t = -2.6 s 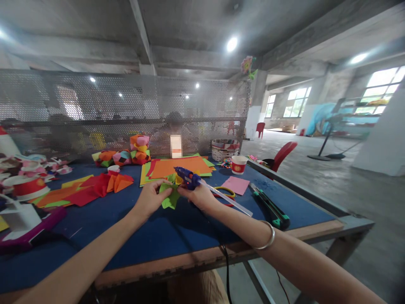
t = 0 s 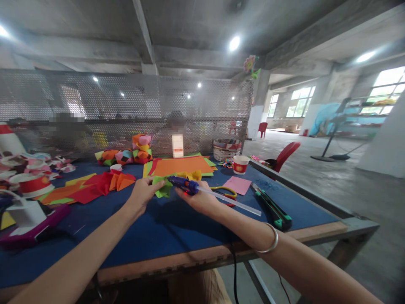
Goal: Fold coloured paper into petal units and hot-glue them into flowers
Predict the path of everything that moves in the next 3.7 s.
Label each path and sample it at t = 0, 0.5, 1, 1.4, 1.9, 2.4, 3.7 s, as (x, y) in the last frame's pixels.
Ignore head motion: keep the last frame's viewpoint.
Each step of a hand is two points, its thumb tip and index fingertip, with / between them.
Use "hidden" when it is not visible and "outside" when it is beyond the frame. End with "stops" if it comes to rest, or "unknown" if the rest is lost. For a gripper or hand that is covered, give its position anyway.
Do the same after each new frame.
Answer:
green folded paper flower: (163, 186) (162, 185) (164, 184) (171, 196) stops
left hand: (170, 182)/(166, 183) (170, 180)/(164, 180) (172, 182)/(165, 183) (182, 192)/(179, 192) (180, 197)/(178, 194) (177, 198)/(176, 196) (178, 198)/(177, 197)
right hand: (175, 189)/(181, 195) (175, 188)/(181, 195) (182, 182)/(182, 185) (178, 185)/(180, 185) (174, 189)/(178, 190) (174, 192)/(175, 190) (176, 190)/(179, 192)

